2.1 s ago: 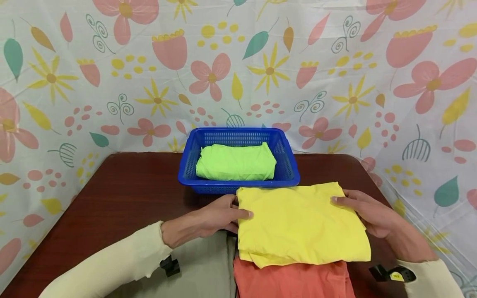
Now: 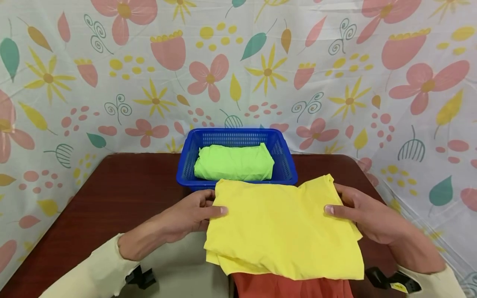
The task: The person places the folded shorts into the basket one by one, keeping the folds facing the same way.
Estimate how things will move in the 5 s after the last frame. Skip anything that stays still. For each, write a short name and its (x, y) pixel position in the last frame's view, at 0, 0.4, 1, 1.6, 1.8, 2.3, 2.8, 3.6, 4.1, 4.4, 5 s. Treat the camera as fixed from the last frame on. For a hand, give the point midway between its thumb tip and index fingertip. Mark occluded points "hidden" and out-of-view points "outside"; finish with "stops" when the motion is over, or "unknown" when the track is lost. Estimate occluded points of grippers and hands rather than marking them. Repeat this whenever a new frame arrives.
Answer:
folded yellow shorts: (282, 229) (270, 215) (259, 198) (250, 178) (246, 169) (242, 160) (241, 160) (239, 159) stops
left hand: (234, 206) (226, 194) (219, 179) (215, 162) (214, 156) (214, 148) (214, 147) (210, 145) (212, 148) (214, 153) (216, 152)
right hand: (329, 201) (323, 186) (314, 178) (299, 161) (296, 154) (288, 142) (285, 143) (281, 146) (278, 145) (276, 152) (277, 155)

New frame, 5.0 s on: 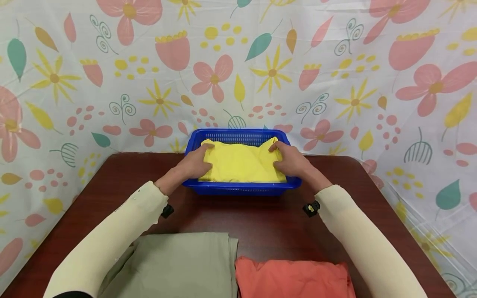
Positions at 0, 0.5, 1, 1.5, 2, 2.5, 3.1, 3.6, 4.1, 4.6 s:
left hand: (219, 153) (220, 159) (219, 160) (218, 162) (219, 162) (219, 164) (203, 193) (198, 212) (192, 219) (184, 230)
right hand: (281, 156) (279, 159) (278, 160) (277, 163) (277, 164) (276, 161) (274, 181) (272, 198) (262, 213) (259, 227)

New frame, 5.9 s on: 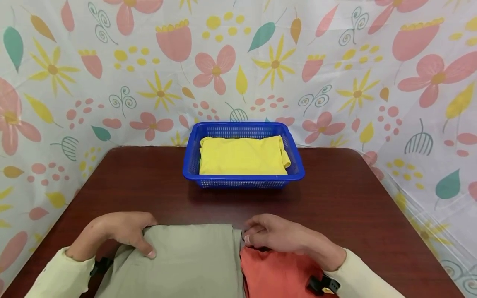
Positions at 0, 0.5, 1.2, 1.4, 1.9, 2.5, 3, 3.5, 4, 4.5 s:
left hand: (166, 250) (173, 247) (166, 260) (165, 261) (170, 257) (166, 260) (163, 264) (168, 262) (171, 262) (170, 272)
right hand: (253, 232) (250, 230) (246, 233) (244, 234) (243, 237) (242, 240) (246, 253) (242, 259) stops

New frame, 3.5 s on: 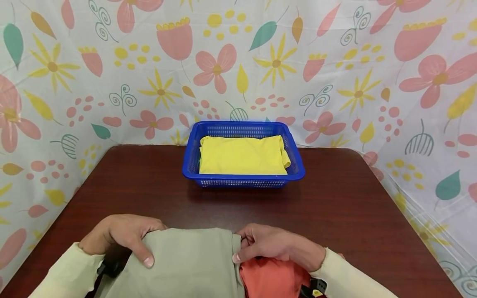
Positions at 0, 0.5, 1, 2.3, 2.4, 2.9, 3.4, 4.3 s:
folded grey-khaki shorts: (186, 266) (186, 267) (188, 269) (189, 267) (189, 265) (188, 263) (187, 259) (186, 250)
left hand: (167, 261) (171, 261) (169, 271) (165, 268) (163, 263) (162, 255) (167, 252) (177, 220)
right hand: (242, 258) (242, 258) (244, 257) (241, 238) (239, 236) (235, 254) (231, 253) (233, 236)

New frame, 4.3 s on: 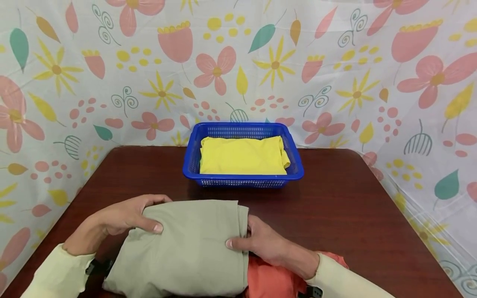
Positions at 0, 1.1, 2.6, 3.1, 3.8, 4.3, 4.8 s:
folded grey-khaki shorts: (186, 248) (190, 239) (200, 233) (213, 223) (227, 207) (232, 196) (237, 187)
left hand: (177, 219) (176, 205) (182, 195) (192, 188) (208, 169) (214, 156) (217, 151)
right hand: (232, 234) (239, 227) (251, 214) (262, 204) (276, 188) (281, 178) (283, 168)

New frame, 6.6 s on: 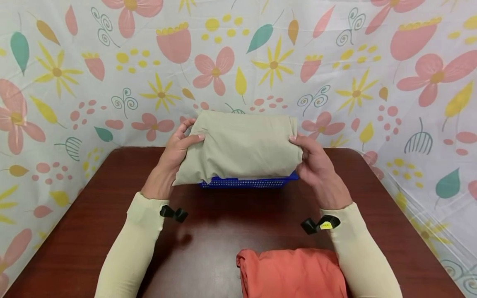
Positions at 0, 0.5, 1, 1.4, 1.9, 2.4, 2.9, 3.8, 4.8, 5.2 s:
left hand: (209, 128) (214, 130) (218, 135) (219, 139) (220, 141) (221, 141) (227, 158) (219, 160) (213, 157) (212, 159)
right hand: (295, 134) (291, 133) (289, 136) (286, 140) (285, 144) (291, 145) (288, 144) (288, 144) (286, 151) (285, 156)

